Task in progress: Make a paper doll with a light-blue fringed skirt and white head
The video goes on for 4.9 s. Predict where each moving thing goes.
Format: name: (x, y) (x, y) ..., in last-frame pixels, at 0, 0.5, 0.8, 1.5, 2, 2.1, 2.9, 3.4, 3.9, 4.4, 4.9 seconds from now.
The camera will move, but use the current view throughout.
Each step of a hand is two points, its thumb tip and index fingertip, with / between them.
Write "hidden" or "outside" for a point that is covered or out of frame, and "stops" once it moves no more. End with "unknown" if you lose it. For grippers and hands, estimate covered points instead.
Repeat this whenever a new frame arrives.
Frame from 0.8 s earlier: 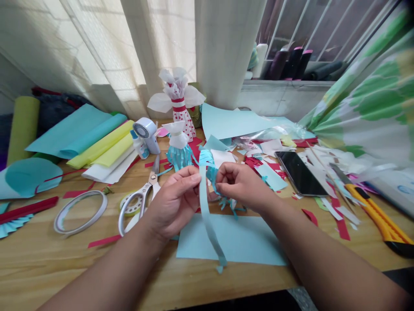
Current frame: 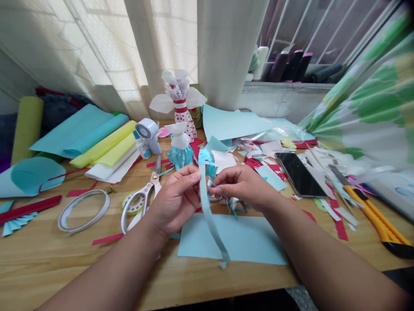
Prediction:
light-blue fringed paper strip: (205, 200) (209, 192) (208, 190) (206, 188) (210, 208) (212, 210) (210, 221) (208, 223) (209, 223) (211, 212) (210, 212)
left hand: (202, 175)/(197, 180) (204, 175)/(200, 182) (203, 174)/(200, 179) (202, 174)/(199, 181) (214, 190)/(208, 198) (215, 192)/(210, 201) (212, 196)/(213, 204) (210, 195)/(212, 203) (209, 194)/(213, 202) (213, 193)/(214, 200) (214, 191)/(212, 197)
right hand: (212, 192)/(212, 190) (212, 187)/(209, 189) (213, 186)/(209, 187) (225, 175)/(226, 180) (220, 185)/(225, 193) (217, 188)/(222, 196) (214, 189)/(222, 197) (213, 190)/(221, 196) (213, 189)/(220, 196) (214, 189)/(227, 195) (216, 188)/(225, 192)

